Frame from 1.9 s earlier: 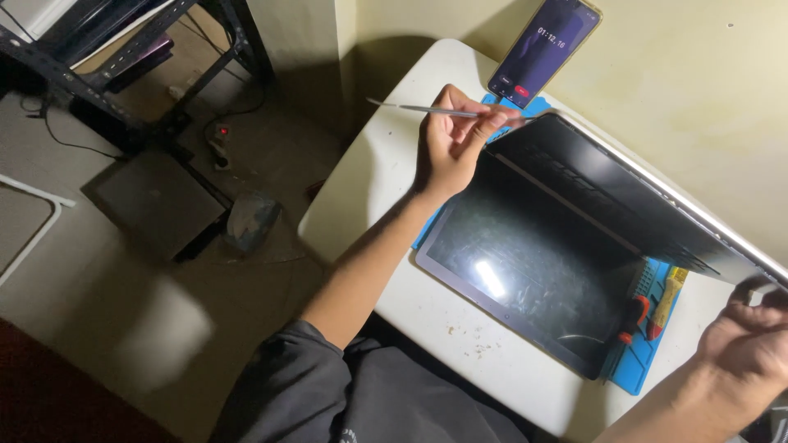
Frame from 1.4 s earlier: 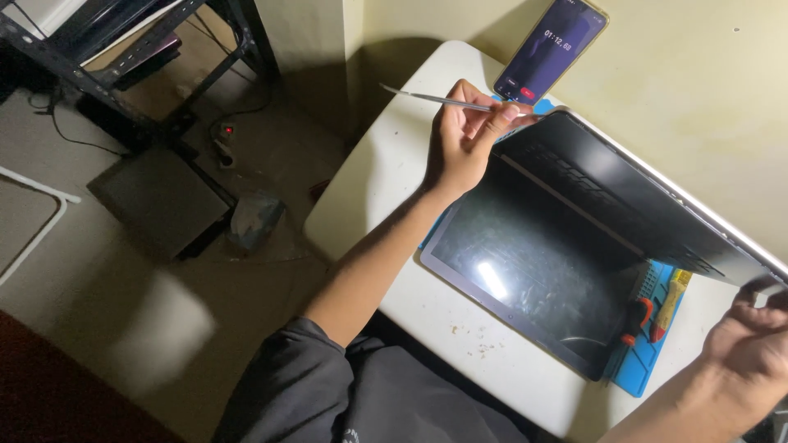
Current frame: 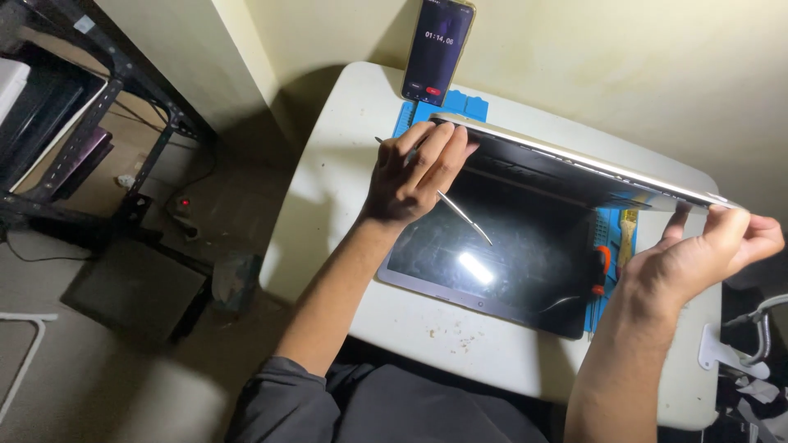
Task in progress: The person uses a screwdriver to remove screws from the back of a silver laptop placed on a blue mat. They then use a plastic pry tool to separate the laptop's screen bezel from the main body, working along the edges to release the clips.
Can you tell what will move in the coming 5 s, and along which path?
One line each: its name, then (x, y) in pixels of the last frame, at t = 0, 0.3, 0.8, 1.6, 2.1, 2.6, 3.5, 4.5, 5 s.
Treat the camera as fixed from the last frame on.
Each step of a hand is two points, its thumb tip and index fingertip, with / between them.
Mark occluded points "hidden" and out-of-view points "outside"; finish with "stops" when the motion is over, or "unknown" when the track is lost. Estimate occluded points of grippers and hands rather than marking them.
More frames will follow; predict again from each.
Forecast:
silver laptop: (536, 207) (539, 202) (546, 204) (562, 208) (468, 214) (456, 214) (465, 215) (455, 212) (448, 209)
thin metal pry tool: (436, 192) (445, 184) (449, 186) (436, 195) (341, 178) (360, 172) (375, 149) (351, 160) (351, 156)
left hand: (476, 140)/(464, 132) (496, 145)/(465, 126) (496, 142)/(466, 132) (481, 152)/(456, 138) (359, 140)/(378, 163) (390, 153)/(384, 155) (405, 142)/(391, 150) (390, 148)/(377, 153) (392, 148)/(379, 152)
right hand: (717, 216)/(738, 224) (718, 218)/(745, 223) (700, 225)/(745, 237) (481, 167)/(490, 135) (488, 152)/(482, 143) (487, 146)/(478, 143) (501, 149)/(483, 150) (484, 146)/(473, 142) (483, 145)/(471, 142)

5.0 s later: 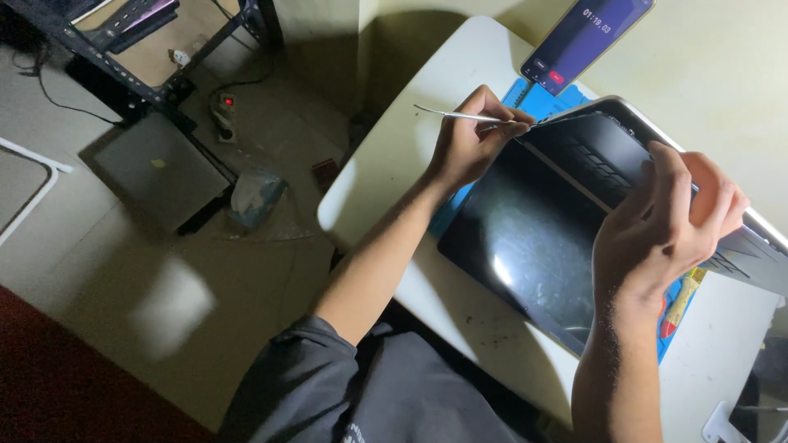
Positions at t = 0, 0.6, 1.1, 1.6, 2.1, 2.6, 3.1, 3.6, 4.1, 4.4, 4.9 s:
silver laptop: (581, 212) (584, 214) (581, 213) (575, 214) (562, 212) (566, 210) (568, 210) (566, 208) (574, 213) (693, 244) (706, 264)
thin metal pry tool: (475, 117) (478, 114) (494, 171) (488, 88) (478, 113) (481, 124) (486, 163) (478, 129) (437, 112) (609, 179) (606, 181)
left hand: (526, 124)/(506, 123) (528, 125)/(506, 121) (535, 147)/(523, 156) (530, 112)/(515, 100) (514, 122)/(504, 123) (519, 130)/(499, 130) (525, 144)/(507, 156) (522, 126)/(507, 132) (463, 98)/(487, 100) (649, 156)/(662, 146) (650, 163)/(673, 164)
right hand: (664, 158)/(647, 149) (666, 158)/(647, 153) (663, 158)/(643, 153) (662, 159)/(641, 155) (651, 156)/(640, 157) (645, 164)/(637, 160) (650, 160)/(636, 160) (649, 161)/(636, 164) (649, 165)/(632, 158) (654, 196)/(643, 162) (769, 284)/outside

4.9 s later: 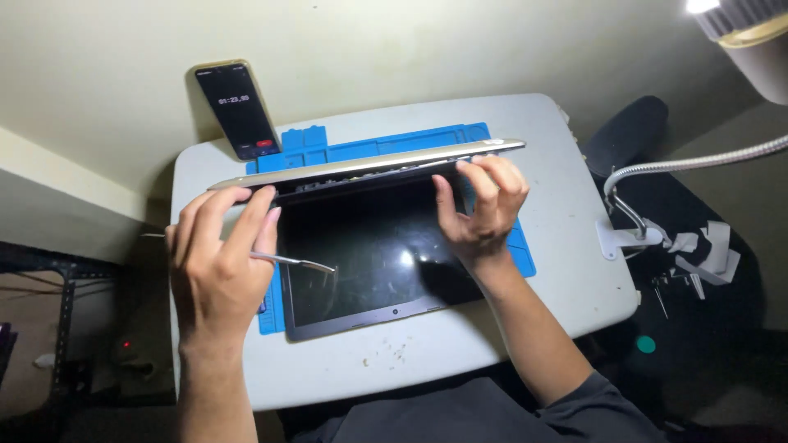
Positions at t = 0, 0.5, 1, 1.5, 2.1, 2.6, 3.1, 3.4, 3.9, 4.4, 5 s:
silver laptop: (382, 215) (364, 213) (369, 212) (361, 216) (353, 218) (358, 216) (349, 221) (347, 222) (357, 222) (372, 241) (413, 238)
thin metal pry tool: (246, 252) (211, 265) (344, 244) (411, 166) (414, 162) (415, 166) (414, 170) (411, 170) (407, 172) (416, 220) (411, 221)
left hand: (267, 203)/(273, 194) (233, 202)/(225, 204) (370, 184)/(360, 174) (432, 151)/(424, 147) (434, 147)/(421, 147) (433, 149)/(417, 148) (432, 153)/(417, 147) (431, 157)/(417, 151) (434, 156)/(421, 151) (445, 200)/(435, 182) (447, 207)/(439, 189)
right hand: (441, 174)/(462, 165) (453, 153)/(460, 151) (456, 155)/(464, 152) (451, 151)/(460, 152) (449, 151)/(454, 148) (449, 163)/(501, 134) (450, 163)/(503, 145) (450, 161)/(499, 150) (450, 155)/(491, 154) (462, 212)/(503, 193) (503, 207)/(512, 188)

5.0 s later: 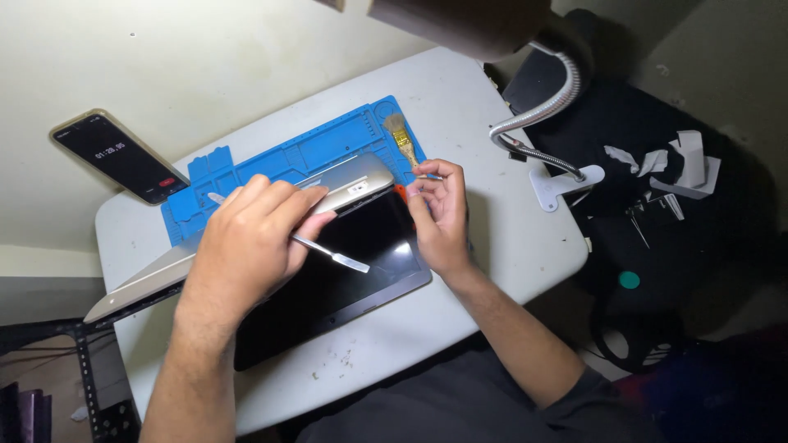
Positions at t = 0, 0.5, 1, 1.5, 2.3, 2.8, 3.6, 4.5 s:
silver laptop: (295, 252) (291, 257) (309, 241) (338, 237) stops
thin metal pry tool: (291, 235) (301, 244) (475, 237) (478, 193) (458, 217) (464, 172) (447, 222) (447, 190)
left hand: (330, 213)/(320, 194) (323, 207)/(325, 208) (332, 209)/(334, 200) (332, 211)/(350, 188) stops
right hand: (416, 194)/(421, 172) (330, 264)/(342, 231) (495, 244)/(505, 242) (487, 191)/(499, 193) (461, 219)/(475, 223) (478, 169)/(480, 172) (436, 220)/(453, 230) (432, 185)/(445, 193)

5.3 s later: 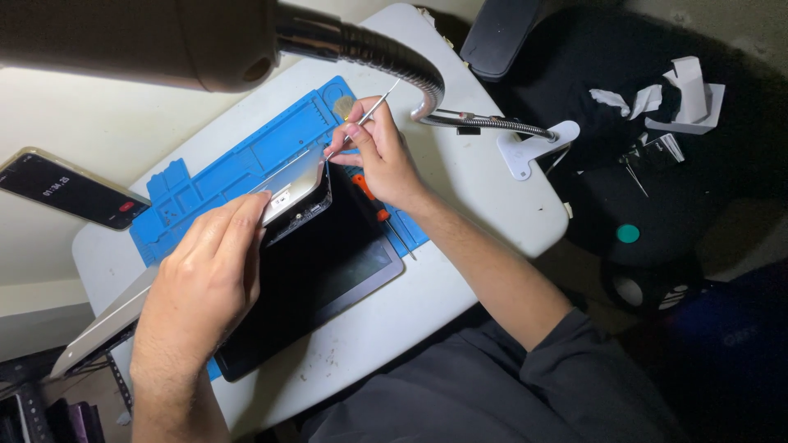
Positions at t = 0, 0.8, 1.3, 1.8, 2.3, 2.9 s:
silver laptop: (262, 262) (227, 270) (205, 283) (198, 287) (217, 287) (196, 296)
thin metal pry tool: (364, 118) (386, 117) (350, 192) (346, 191) (357, 176) (328, 193)
left hand: (254, 228)/(263, 200) (230, 250)/(277, 222) (243, 248)/(274, 211) (259, 238)/(267, 204) (208, 268)/(219, 248) (91, 341)/(72, 323)
right hand: (351, 125)/(350, 124) (386, 108)/(385, 112) (326, 191)/(332, 191) (330, 194)/(343, 202) (343, 180)/(334, 165) (326, 207)/(307, 179)

